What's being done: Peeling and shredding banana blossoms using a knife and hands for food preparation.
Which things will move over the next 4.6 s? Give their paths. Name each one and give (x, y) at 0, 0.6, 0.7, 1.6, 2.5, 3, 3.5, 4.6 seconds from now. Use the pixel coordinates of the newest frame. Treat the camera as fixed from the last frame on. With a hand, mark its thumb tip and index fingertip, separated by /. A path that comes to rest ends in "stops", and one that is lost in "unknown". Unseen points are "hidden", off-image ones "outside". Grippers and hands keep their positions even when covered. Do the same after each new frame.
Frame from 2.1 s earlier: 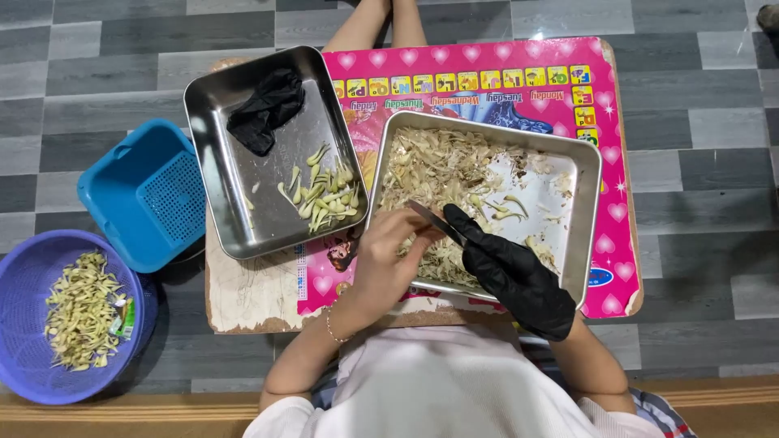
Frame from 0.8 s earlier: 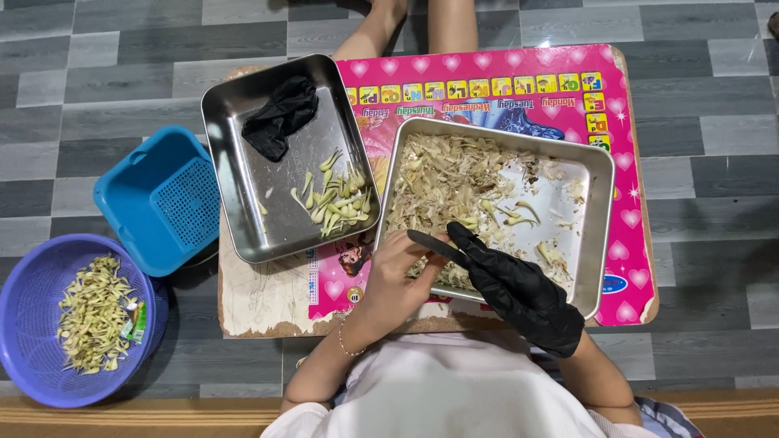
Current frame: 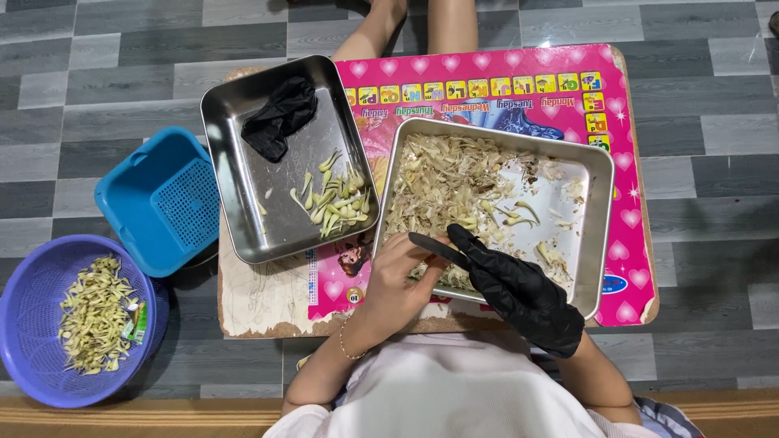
knife with yellow handle: (447, 251) (449, 252) (449, 252) (449, 252) (440, 252) (434, 244) (434, 243) (481, 211)
steel tray of peels: (497, 214) (497, 214) (497, 214) (497, 214) (497, 214) (497, 214) (497, 214) (484, 224)
left hand: (447, 257)/(453, 245) (451, 258)/(456, 245) (451, 258)/(456, 245) (451, 258)/(454, 248) (442, 255)/(447, 248) (440, 255)/(446, 251) (443, 259)/(449, 254) (419, 276)/(424, 268)
right hand: (473, 285)/(461, 249) (475, 284)/(461, 247) (477, 283)/(463, 245) (477, 287)/(463, 249) (469, 270)/(454, 240) (458, 278)/(453, 244) (464, 272)/(450, 250) (507, 240)/(499, 219)

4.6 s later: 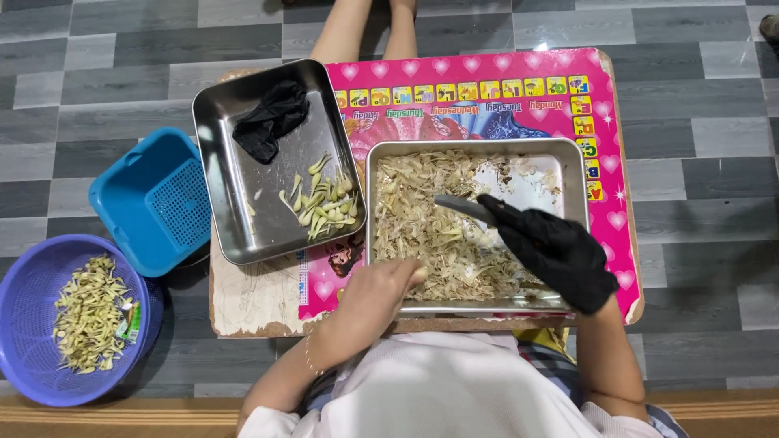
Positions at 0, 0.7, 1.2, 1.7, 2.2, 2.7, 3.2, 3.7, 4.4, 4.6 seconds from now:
knife with yellow handle: (475, 211) (440, 245) (449, 233) (436, 242) stops
small pale clove-like bud: (420, 270) (431, 250) (439, 234) hidden hidden hidden hidden hidden hidden hidden
left hand: (415, 275)/(419, 267) (439, 252)/(447, 246) (438, 239)/(442, 239) (429, 236)/(432, 230) (433, 239)/(437, 241) (436, 245)/(445, 248) stops
right hand: (500, 239)/(492, 218) (469, 272)/(458, 240) (473, 259)/(456, 223) (457, 271)/(450, 237) (454, 273)/(448, 238) (451, 273)/(450, 242) (447, 274)/(446, 246) (448, 275)/(447, 245) stops

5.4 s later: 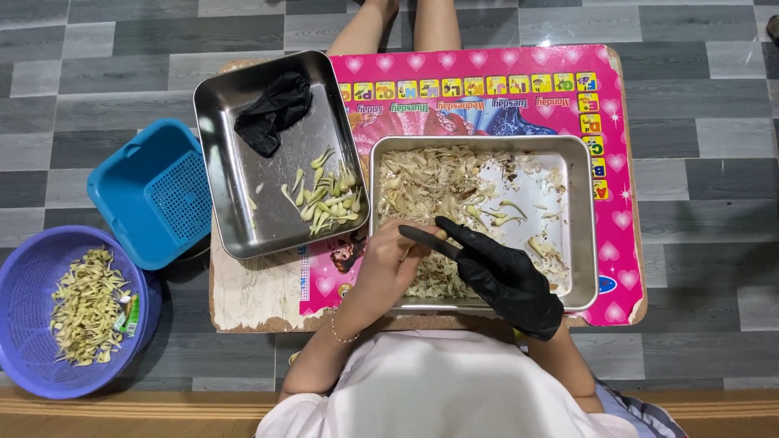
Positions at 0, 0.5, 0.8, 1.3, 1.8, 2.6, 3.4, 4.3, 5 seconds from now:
knife with yellow handle: (439, 245) (438, 241) (437, 238) (449, 240) (457, 223) (450, 223) (446, 224) (451, 228) (447, 234)
small pale clove-like bud: hidden hidden hidden (436, 237) (418, 227) hidden (431, 236) (414, 219) (429, 230)
left hand: (430, 240)/(441, 232) (429, 241)/(436, 252) (436, 244)/(440, 246) (443, 243)/(436, 227) (430, 229)/(427, 217) (447, 249)/(452, 246) (439, 237)/(438, 228) (423, 225)/(415, 209) (436, 238)/(433, 220)
right hand: (465, 269)/(447, 226) (463, 270)/(456, 236) (459, 266)/(453, 238) (473, 259)/(456, 226) (453, 247)/(418, 240) (452, 226)/(432, 199) (499, 255)/(483, 234) (497, 264)/(483, 242) (501, 265)/(489, 243)

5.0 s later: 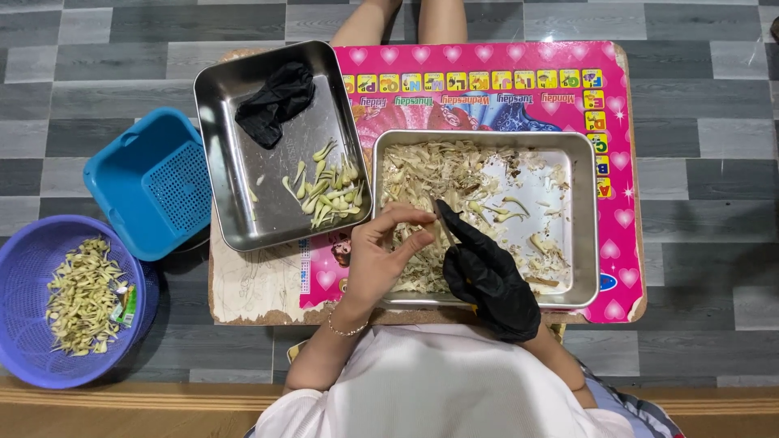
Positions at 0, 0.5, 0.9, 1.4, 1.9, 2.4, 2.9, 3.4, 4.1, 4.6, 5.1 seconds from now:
right hand: (501, 263)/(488, 241) (499, 265)/(487, 243) (457, 248)/(440, 214) (460, 260)/(440, 227) (458, 261)/(443, 230) (456, 260)/(439, 225) (458, 256)/(444, 221) (463, 261)/(446, 226) stops

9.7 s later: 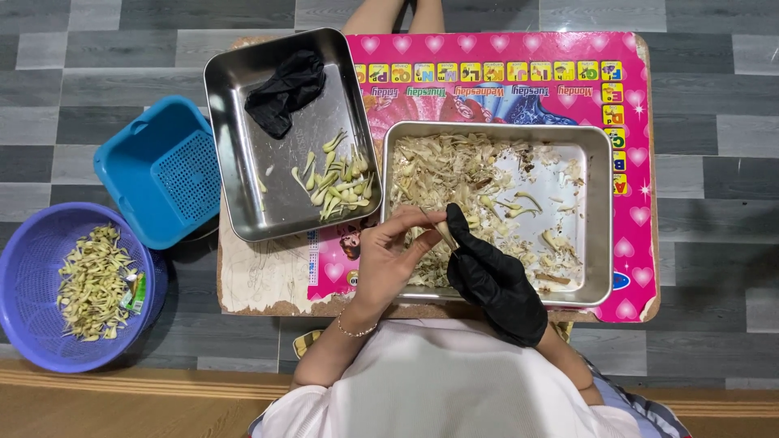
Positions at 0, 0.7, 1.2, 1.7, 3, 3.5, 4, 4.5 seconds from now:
small pale clove-like bud: (441, 227) (430, 239) (433, 233) (438, 232) stops
left hand: (444, 235)/(444, 217) (440, 249)/(432, 228) (439, 245)/(431, 216) (443, 244)/(437, 223) stops
right hand: (458, 261)/(449, 230) (453, 276)/(440, 247) (455, 275)/(443, 243) (452, 273)/(449, 243) (451, 271)/(446, 239) (459, 268)/(449, 228) (455, 274)/(447, 236) (455, 275)/(443, 241)

